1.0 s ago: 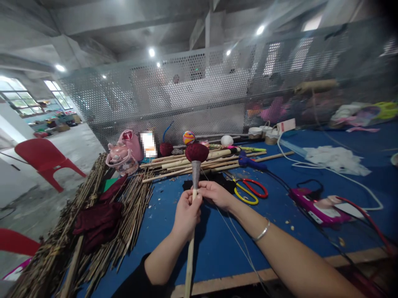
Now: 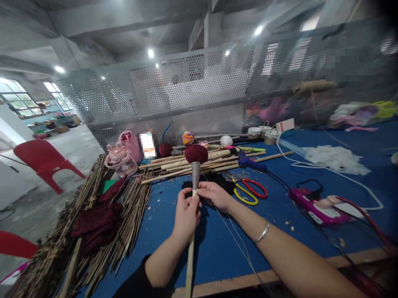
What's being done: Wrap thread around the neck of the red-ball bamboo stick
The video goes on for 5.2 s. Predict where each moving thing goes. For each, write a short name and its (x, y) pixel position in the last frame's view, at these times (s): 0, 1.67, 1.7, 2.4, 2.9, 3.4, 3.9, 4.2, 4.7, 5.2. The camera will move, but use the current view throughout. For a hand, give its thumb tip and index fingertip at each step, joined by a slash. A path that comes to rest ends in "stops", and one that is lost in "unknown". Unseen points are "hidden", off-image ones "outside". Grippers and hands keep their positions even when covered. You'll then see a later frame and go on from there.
bamboo stick with red ball head: (194, 201) (192, 202) (192, 202) (179, 204) (183, 201) (190, 198) (189, 200) (191, 204) (188, 205) (194, 204)
thin pale thread: (234, 236) (235, 239) (234, 238) (223, 246) (215, 252) (213, 234) (212, 235) (225, 238) (225, 248) (226, 242)
left hand: (198, 194)/(193, 191) (198, 193)/(191, 200) (198, 193)/(191, 200) (182, 185)/(185, 192) (187, 187)/(189, 195) (192, 189)/(197, 198) (192, 193)/(195, 203) (195, 195)/(196, 205) (185, 189)/(183, 182) (195, 194)/(191, 190)

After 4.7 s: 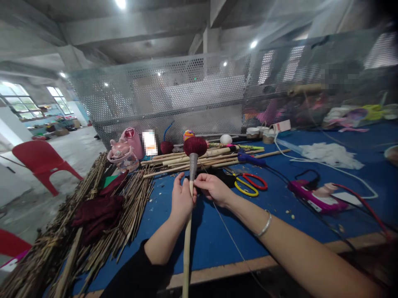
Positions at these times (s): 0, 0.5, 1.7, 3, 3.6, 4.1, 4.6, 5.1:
bamboo stick with red ball head: (191, 195) (196, 192) (197, 190) (199, 191) (200, 190) (197, 189) (197, 189) (194, 189)
thin pale thread: (228, 231) (229, 226) (230, 223) (232, 222) (233, 222) (232, 221) (234, 223) (220, 225)
left hand: (188, 177)/(186, 174) (198, 182)/(194, 179) (201, 182)/(200, 185) (201, 182)/(203, 189) (202, 181)/(206, 188) (202, 181)/(200, 187) (204, 186)/(199, 181) (201, 183)/(196, 178)
right hand: (193, 181)/(199, 185) (198, 179)/(198, 183) (199, 180)/(198, 182) (200, 180)/(198, 182) (202, 178)/(201, 182) (200, 178)/(200, 182) (198, 179)/(199, 185) (247, 157)/(247, 151)

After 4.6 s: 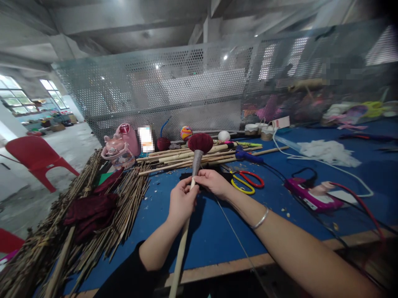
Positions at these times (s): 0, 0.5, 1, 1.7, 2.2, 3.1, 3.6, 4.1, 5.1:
thin pale thread: (229, 222) (215, 224) (215, 219) (217, 225) stops
blue hot glue gun: (244, 155) (241, 153) (249, 143) (219, 165) (218, 165) (219, 165) (223, 163) (220, 164) hidden
right hand: (193, 178)/(195, 183) (244, 154)/(244, 148) (246, 148)/(251, 141) (225, 171)/(219, 170) stops

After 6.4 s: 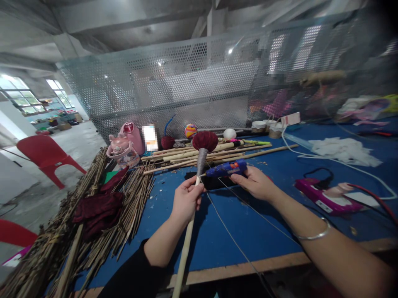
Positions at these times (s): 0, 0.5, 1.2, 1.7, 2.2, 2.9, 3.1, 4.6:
thin pale thread: (224, 226) (224, 226) (227, 225) (238, 220) (242, 219) stops
blue hot glue gun: (229, 170) (270, 122) (270, 153) stops
left hand: (204, 183)/(200, 177) (205, 183)/(200, 178) (205, 183)/(200, 177) (201, 182)/(196, 175) (200, 179)/(198, 182) (204, 179)/(197, 184) (204, 179)/(204, 183) (202, 178)/(208, 183)
right hand: (231, 175)/(237, 184) (271, 136)/(271, 122) (234, 152)/(233, 148) (212, 175)/(213, 181) (210, 174)/(210, 180) (208, 174)/(211, 179) (210, 173)/(213, 177) (211, 176)/(210, 182)

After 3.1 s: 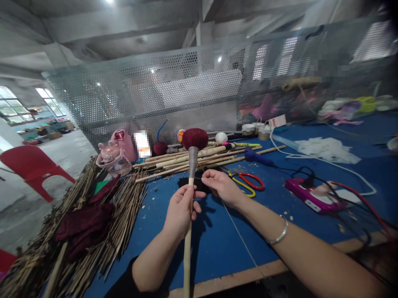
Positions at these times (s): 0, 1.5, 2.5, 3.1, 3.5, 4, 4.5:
left hand: (194, 185)/(195, 188) (192, 185)/(199, 188) (200, 190)/(203, 191) (199, 189)/(202, 193) (197, 187)/(195, 192) (195, 187)/(201, 189) (198, 188)/(202, 191)

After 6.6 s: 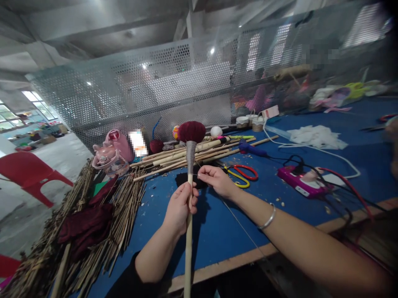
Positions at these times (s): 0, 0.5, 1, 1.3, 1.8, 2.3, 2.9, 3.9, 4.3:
bamboo stick with red ball head: (190, 187) (191, 189) (198, 191) (202, 192) (199, 189) (199, 192) (193, 188) (199, 194) (200, 193)
left hand: (192, 182)/(195, 185) (193, 183)/(193, 188) (196, 185)/(204, 189) (198, 188)/(205, 196) (206, 187)/(193, 197) (204, 192)/(200, 206) (195, 185)/(197, 195) (197, 192)/(206, 194) (199, 189)/(202, 190)
right hand: (198, 175)/(200, 179) (196, 177)/(199, 180) (203, 177)/(195, 168) (203, 179)/(200, 174) (201, 177)/(202, 174) (200, 178)/(198, 176) (199, 174)/(202, 177) (204, 180)/(196, 173) (205, 180)/(197, 175)

